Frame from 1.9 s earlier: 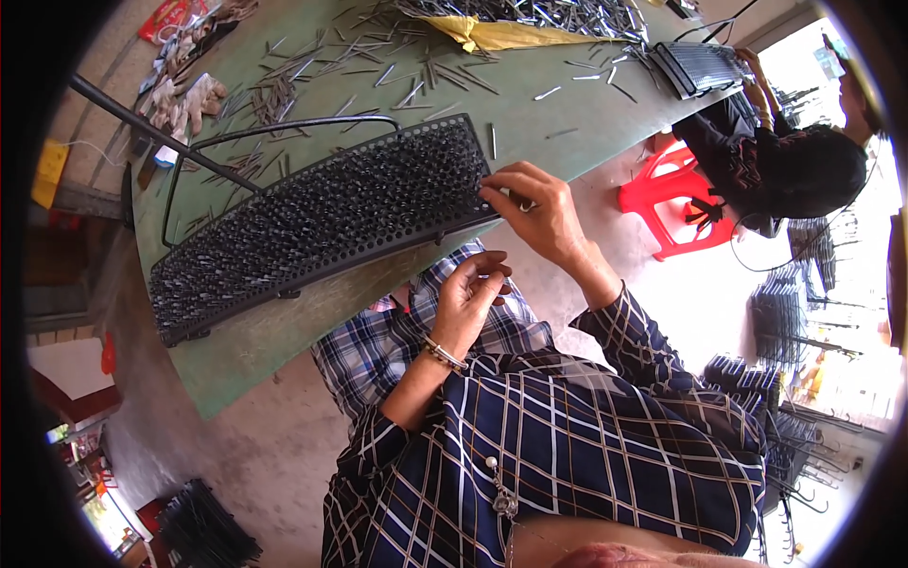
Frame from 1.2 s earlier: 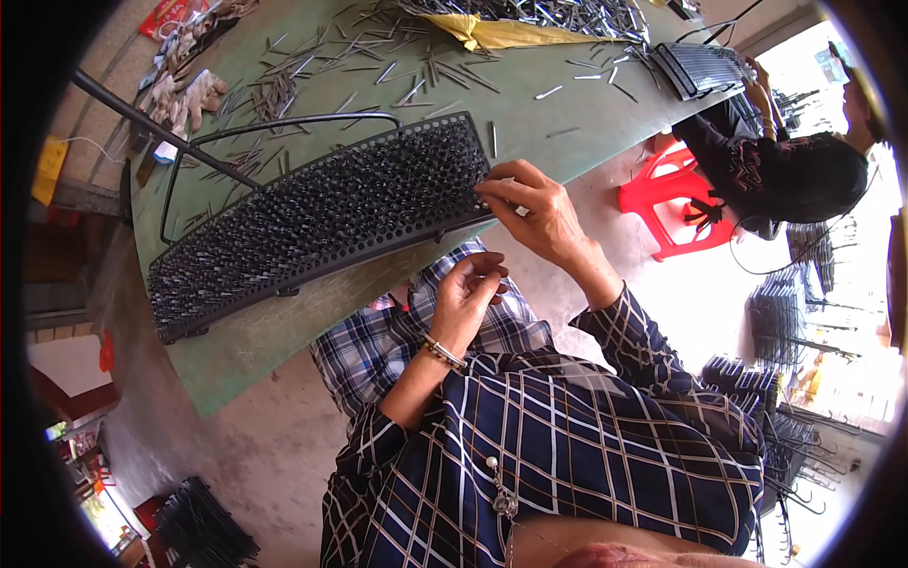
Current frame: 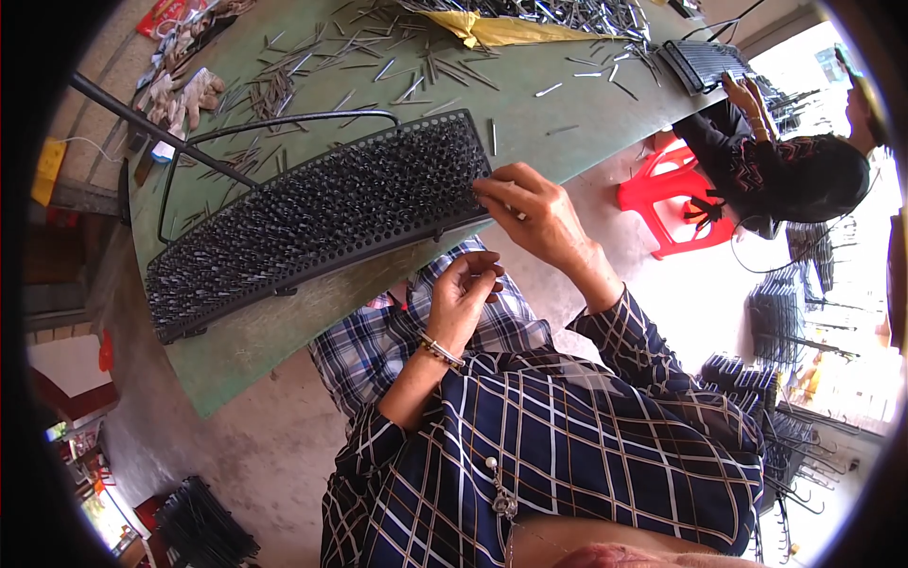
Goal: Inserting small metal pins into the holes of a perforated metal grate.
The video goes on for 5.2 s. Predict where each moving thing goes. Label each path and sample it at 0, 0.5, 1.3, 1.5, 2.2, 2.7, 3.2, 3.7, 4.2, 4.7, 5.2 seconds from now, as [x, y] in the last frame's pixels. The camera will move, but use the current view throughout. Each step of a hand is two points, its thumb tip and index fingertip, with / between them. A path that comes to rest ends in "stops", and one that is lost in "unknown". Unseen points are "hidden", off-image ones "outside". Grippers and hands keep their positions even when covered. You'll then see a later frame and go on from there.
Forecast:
small metal pin: [562, 129] [562, 129] [562, 129] [562, 129] [555, 137] [547, 156] [510, 243] hidden hidden hidden hidden
right hand: [494, 199]/[487, 187] [526, 192]/[505, 165] [543, 131]/[531, 124] [565, 93]/[552, 79] [543, 161]/[559, 148] [556, 169]/[556, 162] [528, 258]/[523, 245] [516, 230]/[514, 226] [509, 154]/[512, 139] [500, 179]/[503, 159] [499, 180]/[496, 164]

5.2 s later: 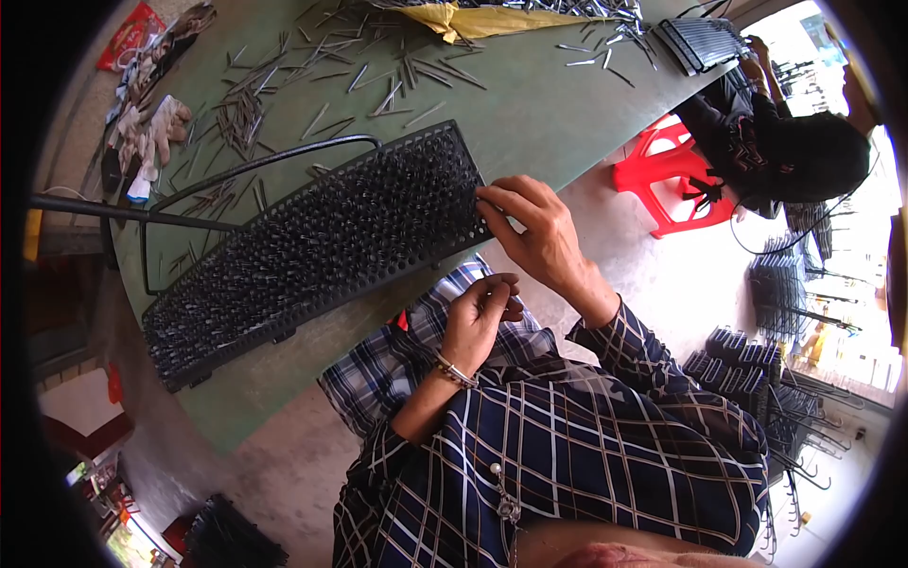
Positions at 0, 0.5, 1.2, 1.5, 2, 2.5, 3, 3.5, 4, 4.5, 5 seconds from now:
small bunch of metal pins: [463, 75] [463, 75] [463, 75] [463, 75] [463, 75] [452, 73] [467, 85] [448, 285] [440, 303] [461, 321] [479, 316]
left hand: [502, 286]/[516, 282] [515, 289]/[517, 274] [510, 294]/[513, 279] [508, 296]/[511, 281] [495, 298]/[498, 283] [468, 310]/[469, 294] [455, 317]/[459, 303] [453, 291]/[478, 273] [453, 314]/[482, 311] [472, 320]/[497, 319] [494, 327]/[515, 323]
right hand: [491, 209]/[487, 193] [503, 266]/[499, 254] [489, 183]/[489, 169] [484, 199]/[483, 182] [493, 170]/[494, 151] [450, 88]/[458, 83] [467, 86]/[476, 87] [486, 319]/[472, 287] [503, 224]/[495, 191] [491, 224]/[486, 204] [479, 291]/[470, 279]

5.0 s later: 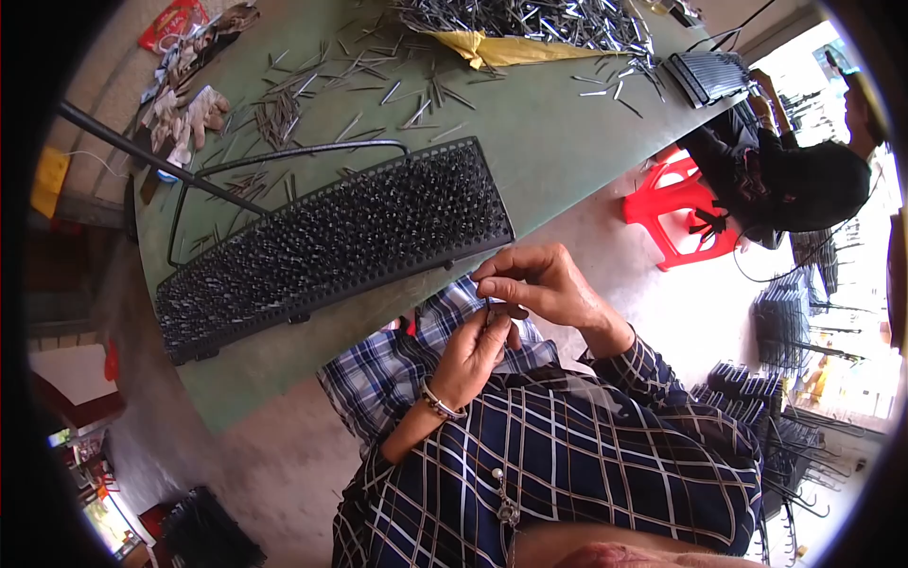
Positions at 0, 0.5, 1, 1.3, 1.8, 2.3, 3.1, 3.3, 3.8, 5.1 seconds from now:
black perforated grate with hooked handle: [335, 241] [335, 241] [335, 241] [335, 241] [335, 241] [335, 241] [249, 367] [240, 361] [255, 369] [255, 372]
small bunch of metal pins: [488, 307] [442, 302] [391, 296] [366, 215] hidden hidden hidden hidden hidden hidden
left hand: [501, 318]/[521, 318] [464, 308]/[491, 307] [386, 304]/[402, 284] [345, 195]/[374, 192] [300, 58]/[279, 57] [232, 416]/[214, 424] [261, 430]/[234, 428] [262, 423]/[237, 419] [255, 449]/[230, 439] outside
right hand: [490, 279]/[483, 269] [498, 138]/[500, 127] [487, 161]/[485, 148] [488, 160]/[485, 149] [517, 171]/[514, 168] [463, 150]/[453, 150] [146, 290]/[168, 280] [150, 282]/[174, 280] [157, 286]/[189, 299] [159, 307]/[195, 331]

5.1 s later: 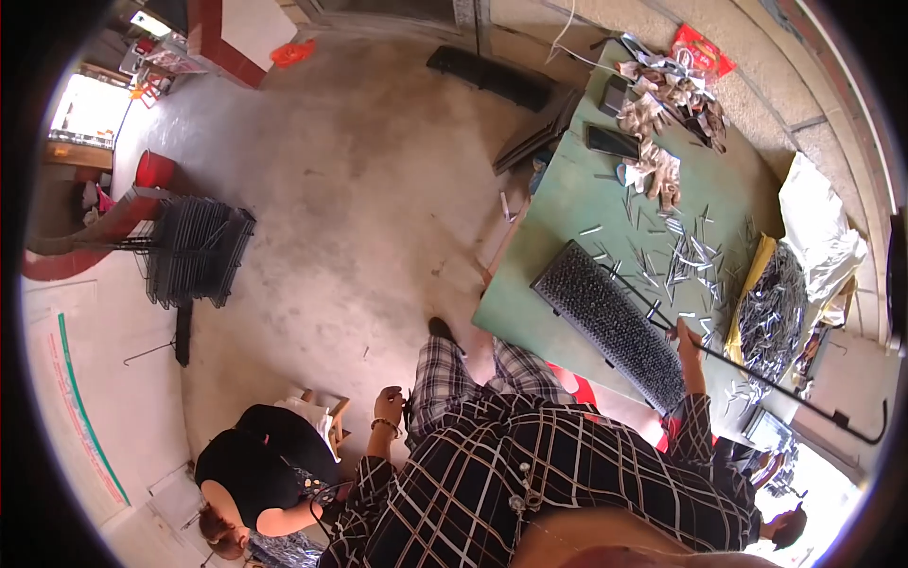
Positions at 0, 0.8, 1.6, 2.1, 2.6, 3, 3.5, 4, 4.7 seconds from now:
black perforated grate with hooked handle: [613, 324] [472, 299] [415, 241] [365, 204] [386, 131] [373, 155] [350, 181] [356, 92] outside
black perforated grate with hooked handle: [490, 78] [490, 78] [490, 78] [490, 78] [490, 78] [490, 78] [490, 78] [490, 78] [526, 48]
left hand: [397, 397]/[398, 391] [353, 430]/[353, 423] [231, 290]/[214, 242] [213, 225]/[208, 213] [182, 86]/[192, 102] [201, 71]/[202, 107] [238, 73]/[236, 107] [274, 12]/[268, 40] outside
right hand: [680, 318]/[671, 333] [469, 311]/[480, 330] [385, 225]/[406, 246] [340, 186]/[365, 192] [363, 137]/[377, 141] [330, 183]/[345, 183] [328, 199]/[329, 196] [478, 85]/[480, 89] outside

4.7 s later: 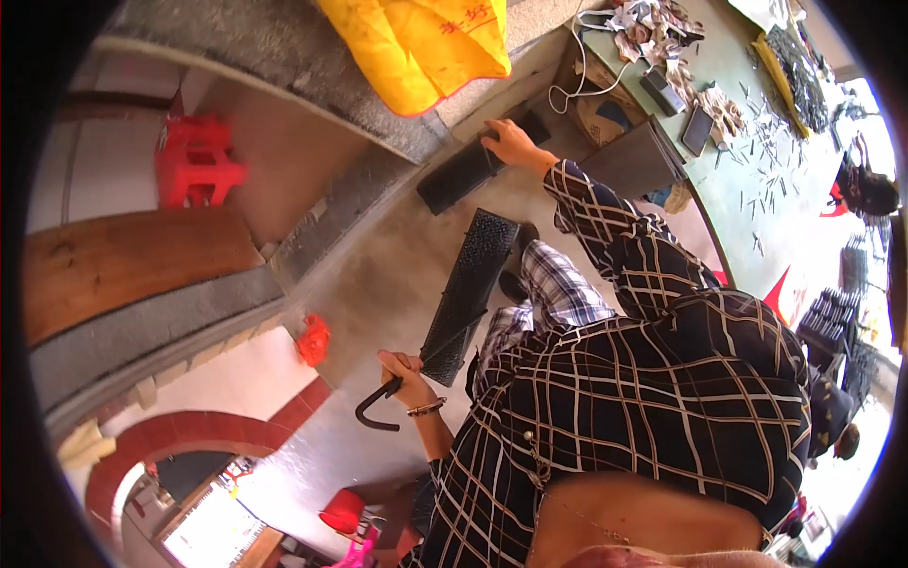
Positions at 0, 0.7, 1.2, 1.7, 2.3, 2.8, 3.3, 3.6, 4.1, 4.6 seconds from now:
black perforated grate with hooked handle: [468, 295] [447, 238] [452, 195] [480, 162] [497, 149] [512, 137] [516, 140] [520, 145] stops
black perforated grate with hooked handle: [475, 165] [532, 130] [548, 106] [578, 88] [567, 116] [582, 120] [596, 136] [610, 150] [553, 160] [532, 173]
left hand: [378, 354]/[402, 370] [338, 260]/[361, 292] [367, 148]/[380, 181] [428, 93]/[433, 110] [480, 81]/[481, 87] [523, 70]/[517, 88] [545, 112]/[542, 110] [515, 143]/[515, 137] [493, 232]/[495, 222] [498, 223]/[498, 212]
right hand: [482, 140]/[485, 122] [513, 168]/[511, 165] [514, 159]/[510, 154] [524, 152]/[522, 147] [530, 148]/[529, 144] [534, 140]/[533, 136] [541, 135]/[542, 133] [557, 136]/[561, 132] [548, 198]/[550, 200] [530, 189]/[532, 188]

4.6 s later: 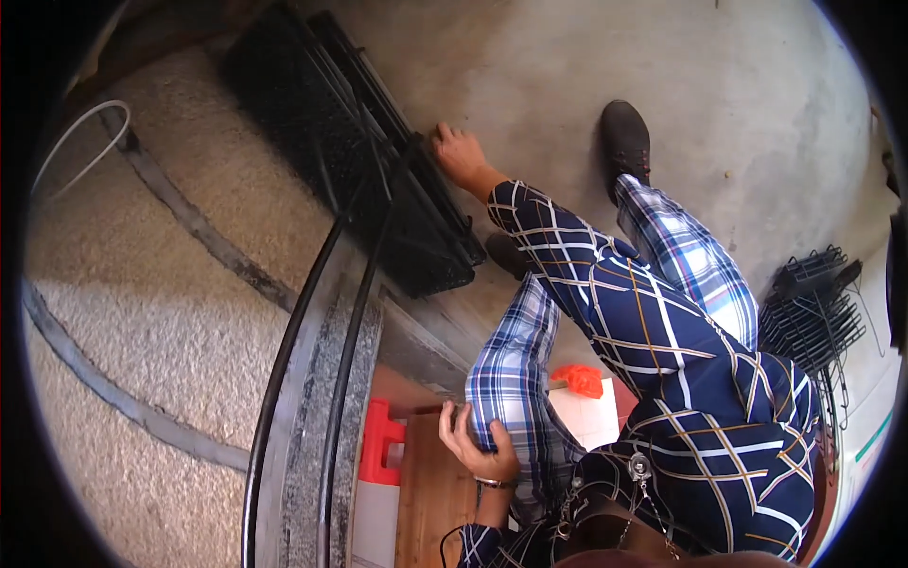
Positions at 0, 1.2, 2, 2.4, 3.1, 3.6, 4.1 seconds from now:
left hand: [494, 424]/[468, 408] [493, 426]/[481, 411] [608, 547]/[621, 540] outside unknown
right hand: [439, 153]/[437, 144] [449, 161]/[449, 155] [828, 363]/[818, 357] [818, 415]/[817, 411] [846, 377]/[842, 375] unknown

